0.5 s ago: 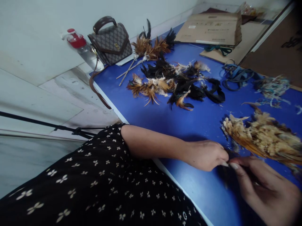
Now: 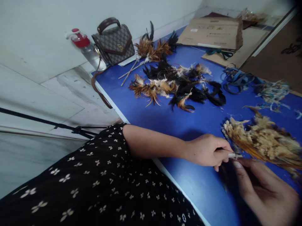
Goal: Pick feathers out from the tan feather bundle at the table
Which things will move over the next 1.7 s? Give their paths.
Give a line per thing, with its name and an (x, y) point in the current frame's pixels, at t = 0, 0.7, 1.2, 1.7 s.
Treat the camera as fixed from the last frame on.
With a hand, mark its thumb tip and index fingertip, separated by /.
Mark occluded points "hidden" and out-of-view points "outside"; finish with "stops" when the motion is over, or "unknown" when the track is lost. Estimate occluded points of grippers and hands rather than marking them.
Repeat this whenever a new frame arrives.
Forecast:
small bunch of feathers: (233, 156) (237, 158) (230, 151) (232, 152)
left hand: (234, 158)/(228, 160) (240, 161)/(235, 162) (236, 155)/(232, 152) (234, 154)/(231, 153)
right hand: (233, 167)/(233, 164) (241, 170)/(240, 166) (227, 161)/(225, 157) (226, 164)/(225, 158)

